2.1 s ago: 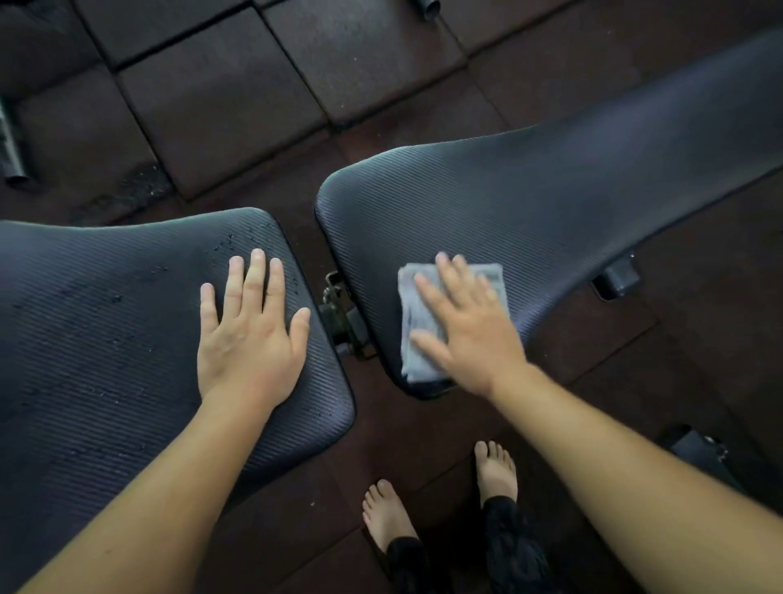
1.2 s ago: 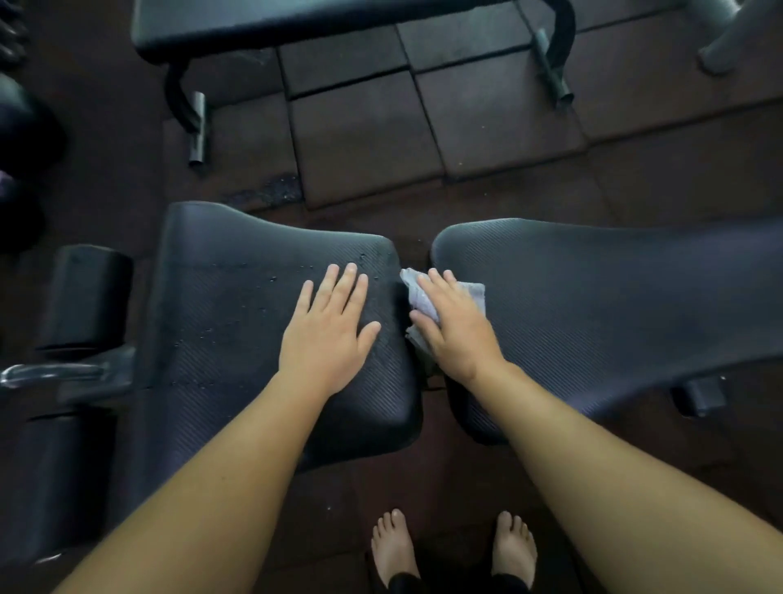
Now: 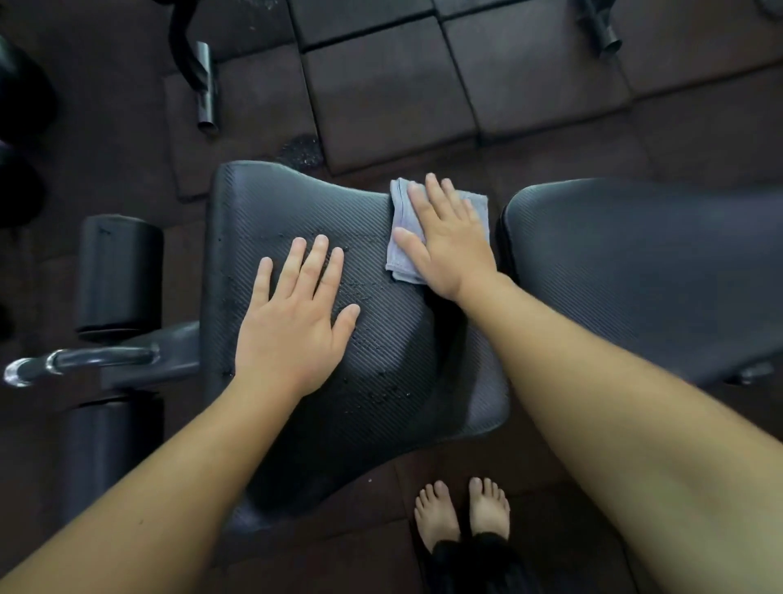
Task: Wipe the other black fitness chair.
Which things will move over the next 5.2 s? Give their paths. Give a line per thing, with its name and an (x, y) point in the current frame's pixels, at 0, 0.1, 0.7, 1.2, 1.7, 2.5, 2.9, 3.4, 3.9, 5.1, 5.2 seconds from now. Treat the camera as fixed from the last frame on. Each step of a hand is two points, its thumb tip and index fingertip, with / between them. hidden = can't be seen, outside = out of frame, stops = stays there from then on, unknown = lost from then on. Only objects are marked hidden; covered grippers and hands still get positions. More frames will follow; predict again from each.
light grey folded cloth: (438, 233) (446, 282) (435, 344) (388, 381) (356, 378) (374, 267) (293, 206) (264, 194) (294, 210) (432, 364) (427, 329)
left hand: (352, 302)/(329, 249) (350, 303)/(328, 250) (351, 302)/(329, 249) (272, 297)/(263, 243) (270, 301)/(263, 245) (269, 301)/(262, 247) (279, 320)/(225, 273) (278, 319)/(222, 273) (277, 319)/(221, 274) (275, 320)/(218, 269) (264, 327)/(216, 272)
right hand: (400, 230)/(418, 186) (406, 283)/(424, 232) (390, 348)/(410, 289) (335, 380)/(370, 316) (306, 372)/(341, 310) (328, 267)/(349, 217) (249, 213)/(259, 160) (211, 193)/(227, 146) (245, 214)/(259, 164) (386, 352)/(420, 301) (383, 314)/(425, 272)

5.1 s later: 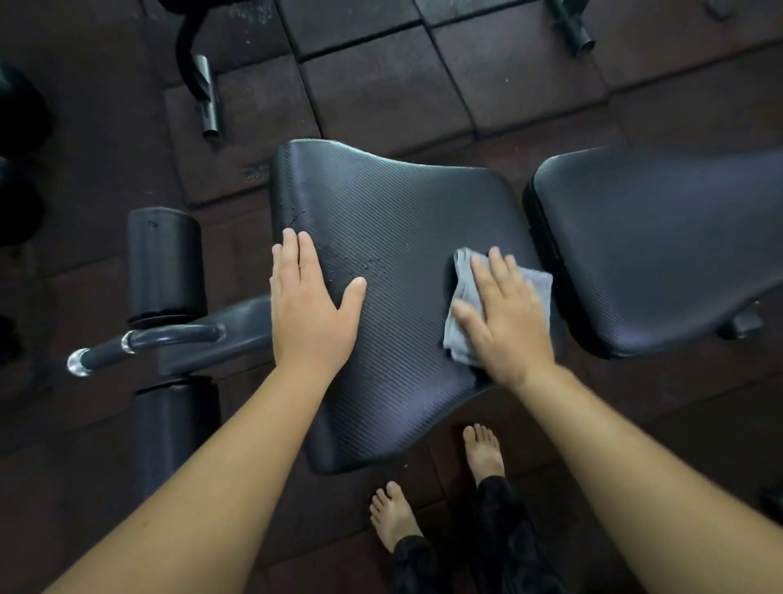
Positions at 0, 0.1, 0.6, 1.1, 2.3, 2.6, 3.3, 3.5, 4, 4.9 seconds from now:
light grey folded cloth: (498, 309) (487, 280) (375, 228) (323, 182) (309, 254) (304, 279) (314, 316) (318, 368) (328, 396) (424, 309)
left hand: (356, 275)/(298, 233) (347, 282)/(296, 236) (289, 321)/(264, 279) (283, 321)/(271, 281) (283, 383)/(275, 325) (284, 400)/(276, 340) (281, 430)/(268, 363) (288, 432)/(273, 366) (299, 455)/(281, 376) (311, 459)/(285, 368)
right hand: (458, 300)/(477, 256) (448, 267)/(477, 231) (326, 225)/(351, 178) (279, 188)/(285, 137) (273, 271)/(268, 216) (269, 299)/(261, 241) (277, 335)/(272, 278) (286, 388)/(279, 325) (288, 409)/(289, 343) (384, 298)/(413, 254)

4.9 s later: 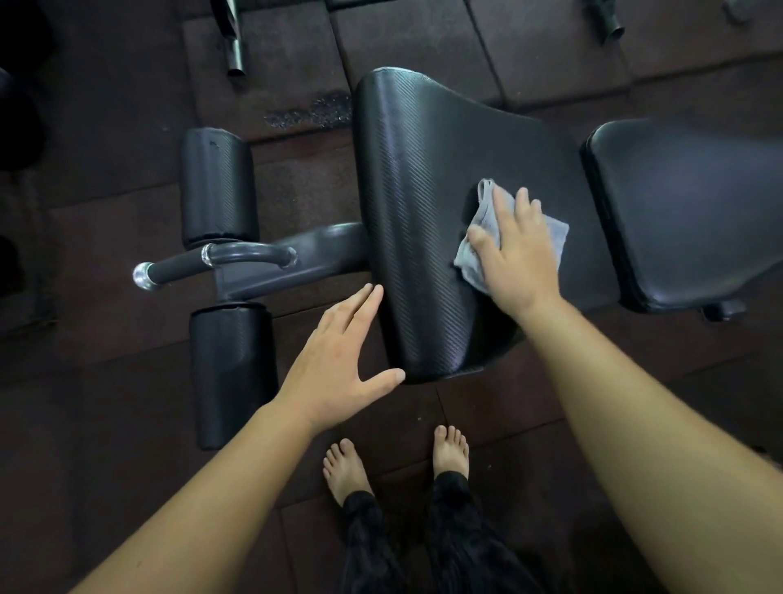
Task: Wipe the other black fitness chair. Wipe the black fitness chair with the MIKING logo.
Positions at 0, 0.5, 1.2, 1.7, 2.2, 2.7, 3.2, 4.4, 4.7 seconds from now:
light grey folded cloth: (509, 240) (464, 235) (106, 214) hidden outside outside outside outside outside
left hand: (400, 369)/(377, 284) (399, 370)/(376, 284) (92, 376)/(8, 267) outside outside outside outside outside outside
right hand: (478, 224)/(497, 190) (420, 230)/(439, 180) (85, 199)/(54, 105) unknown

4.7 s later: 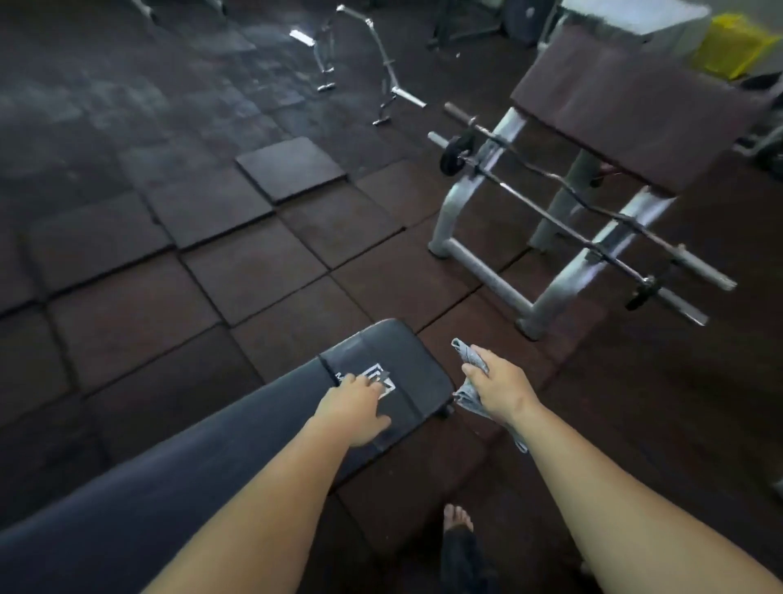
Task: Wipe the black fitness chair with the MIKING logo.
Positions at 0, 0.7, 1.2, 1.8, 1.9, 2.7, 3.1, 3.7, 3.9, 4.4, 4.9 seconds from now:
light grey folded cloth: (473, 383) (402, 367) (393, 346) (412, 374) (405, 368) (356, 372) (354, 365) (398, 405) (402, 394) (424, 372) (404, 348)
left hand: (387, 414)/(382, 386) (345, 402)/(325, 385) (345, 406)/(325, 389) (344, 408)/(325, 390) (344, 406)/(325, 389) (334, 421)/(313, 403) stops
right hand: (464, 370)/(469, 356) (385, 378)/(380, 353) (375, 352)/(371, 332) (394, 383)/(389, 360) (384, 373)/(380, 352) (336, 382)/(330, 361) (334, 371)/(330, 350) (378, 410)/(380, 383) (382, 400)/(377, 377) (409, 375)/(406, 355) (392, 347)/(389, 330)

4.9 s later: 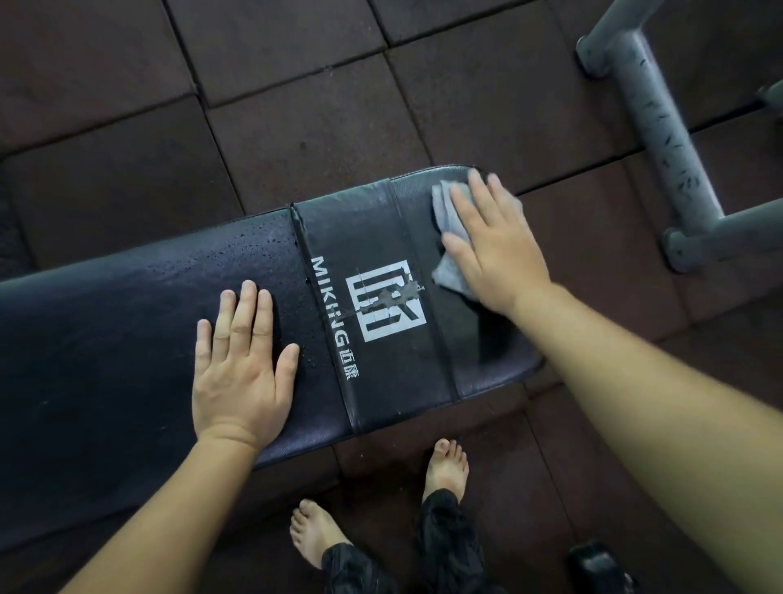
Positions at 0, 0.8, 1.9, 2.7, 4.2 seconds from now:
light grey folded cloth: (475, 240) (381, 237) (221, 280) (251, 290) (237, 309)
left hand: (285, 344)/(252, 295) (287, 344)/(256, 295) (136, 370)/(107, 317) (135, 370)/(108, 319) (22, 404)/outside
right hand: (450, 231)/(458, 188) (336, 242)/(338, 198) (168, 291)/(173, 238) (206, 301)/(220, 243) (188, 308)/(218, 254)

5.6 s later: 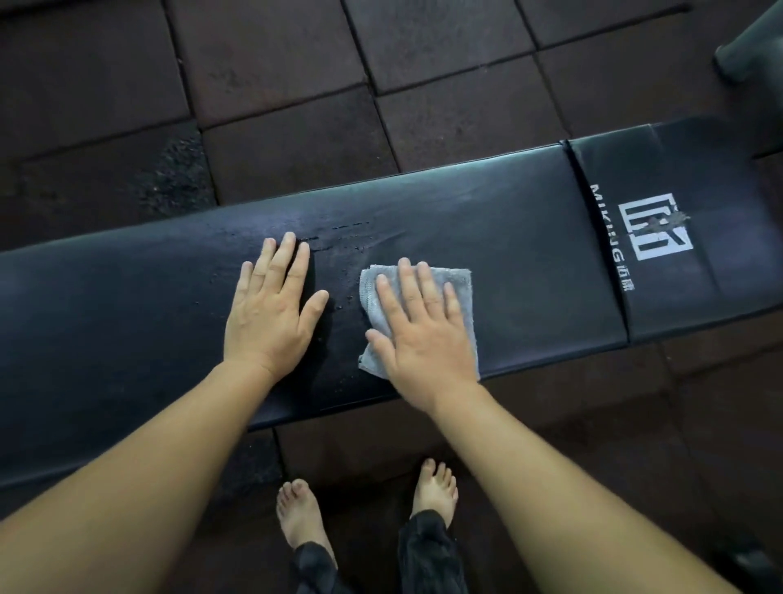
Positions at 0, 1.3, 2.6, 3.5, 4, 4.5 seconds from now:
light grey folded cloth: (417, 322) (378, 236) (281, 364) (248, 256) (249, 337) (265, 364)
left hand: (320, 289)/(299, 244) (226, 322)/(214, 273) (159, 335)/(148, 284) stops
right hand: (375, 330)/(386, 278) (339, 241)/(352, 196) (240, 371)/(262, 315) (208, 267)/(214, 221) (218, 359)/(214, 311) (238, 392)/(231, 339)

